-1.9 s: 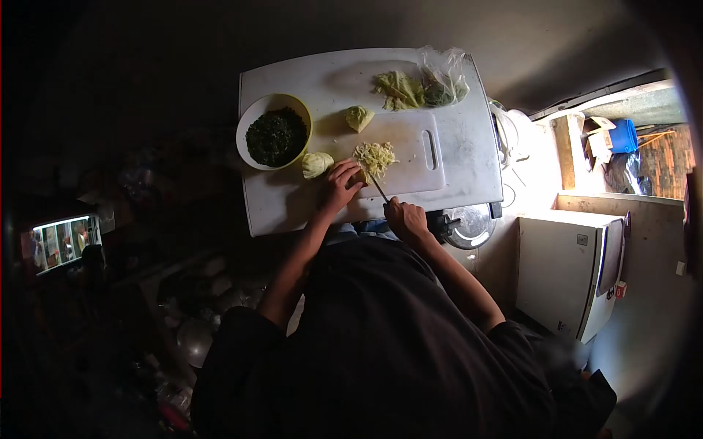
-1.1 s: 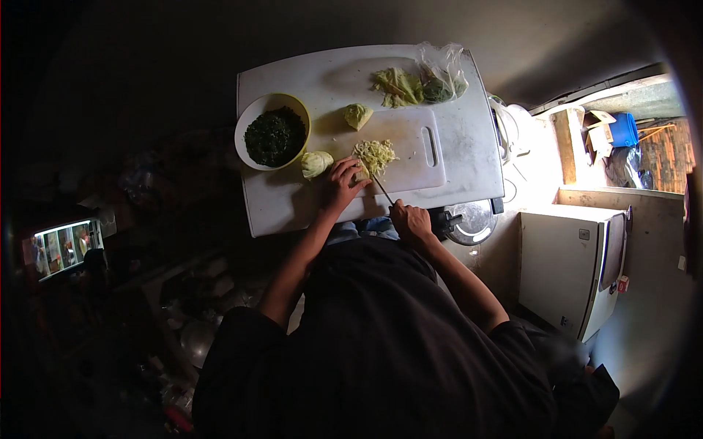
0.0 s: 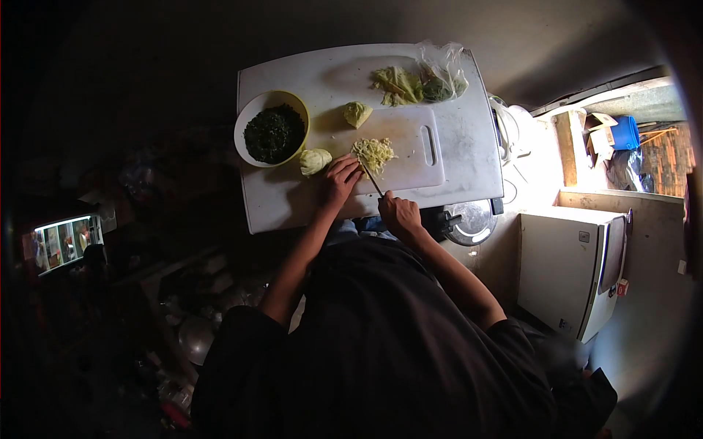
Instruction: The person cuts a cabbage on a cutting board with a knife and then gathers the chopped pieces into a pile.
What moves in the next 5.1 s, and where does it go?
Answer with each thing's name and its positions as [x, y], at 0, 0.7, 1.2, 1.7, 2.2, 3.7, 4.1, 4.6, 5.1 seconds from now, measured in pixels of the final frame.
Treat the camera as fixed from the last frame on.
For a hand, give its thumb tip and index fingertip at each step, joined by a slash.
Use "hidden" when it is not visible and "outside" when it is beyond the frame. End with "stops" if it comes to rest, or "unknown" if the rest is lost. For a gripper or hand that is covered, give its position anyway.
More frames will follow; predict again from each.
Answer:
right hand: [383, 201]/[390, 200] [380, 200]/[385, 188] [373, 189]/[379, 186] [386, 205]/[393, 202] [389, 204]/[396, 204] [374, 197]/[380, 194] [378, 201]/[388, 201] [384, 205]/[390, 202] [381, 193]/[391, 197]

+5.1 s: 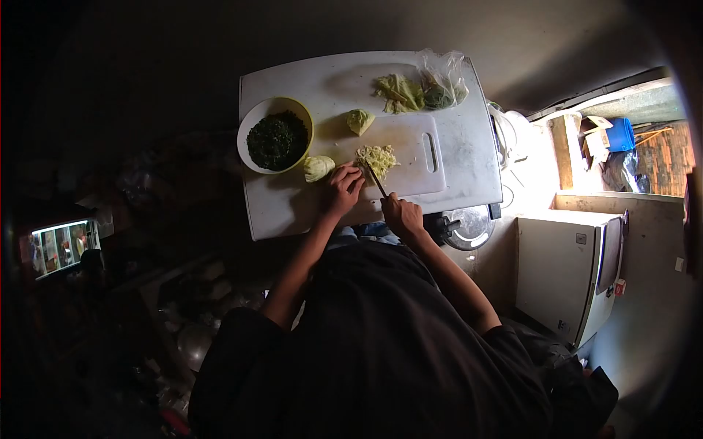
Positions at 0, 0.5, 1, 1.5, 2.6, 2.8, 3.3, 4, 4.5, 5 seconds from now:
right hand: [384, 200]/[394, 204] [381, 209]/[388, 212] [377, 208]/[383, 200] [379, 211]/[386, 206] [378, 211]/[386, 213] [378, 214]/[385, 205] [377, 206]/[385, 205] [382, 212]/[388, 211] [384, 211]/[387, 199] [378, 210]/[383, 203]

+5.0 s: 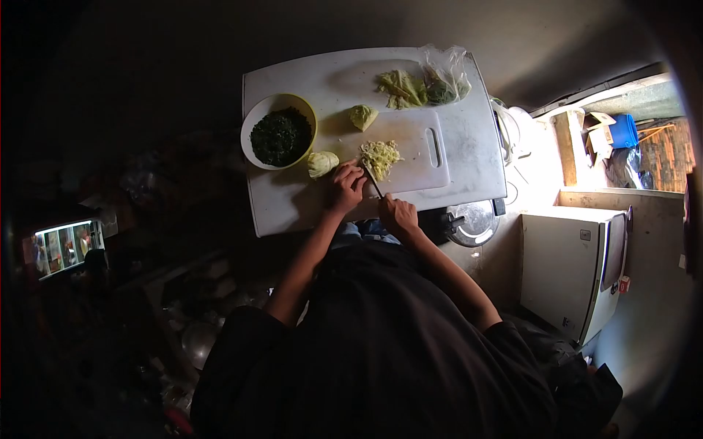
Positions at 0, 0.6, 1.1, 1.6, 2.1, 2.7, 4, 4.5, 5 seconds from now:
right hand: [382, 205]/[388, 198] [384, 200]/[392, 200] [383, 209]/[389, 212] [378, 207]/[384, 194] [380, 204]/[386, 197] [386, 210]/[394, 207] stops

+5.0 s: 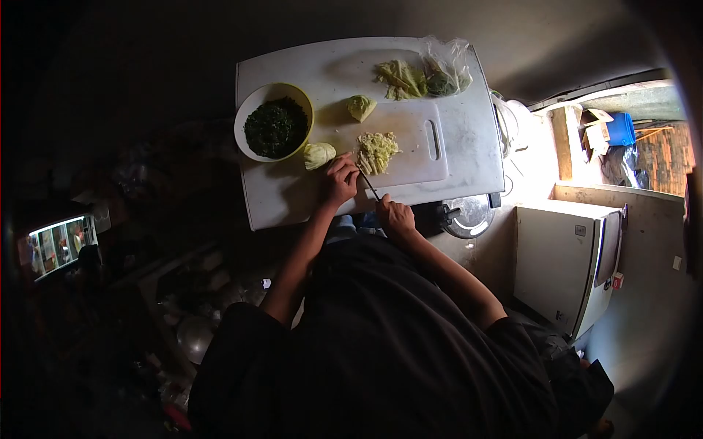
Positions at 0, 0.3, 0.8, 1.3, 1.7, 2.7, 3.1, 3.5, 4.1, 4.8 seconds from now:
kitchen knife: [371, 188] [370, 185] [377, 186] [396, 183] [387, 184] [387, 179] stops
small cabbage wedge: [354, 162] [353, 164] [356, 167] [360, 167] [368, 164] [361, 168] [360, 167] stops
left hand: [355, 168]/[354, 168] [356, 167]/[356, 168] [353, 169]/[355, 168] [356, 169]/[367, 157] [364, 166]/[376, 158] [363, 177]/[360, 158] stops
right hand: [379, 204]/[387, 204] [381, 204]/[389, 204] [381, 201]/[392, 202] [395, 203]/[407, 206] [394, 203]/[405, 204] [394, 196]/[403, 195] [392, 197]/[401, 194] stops

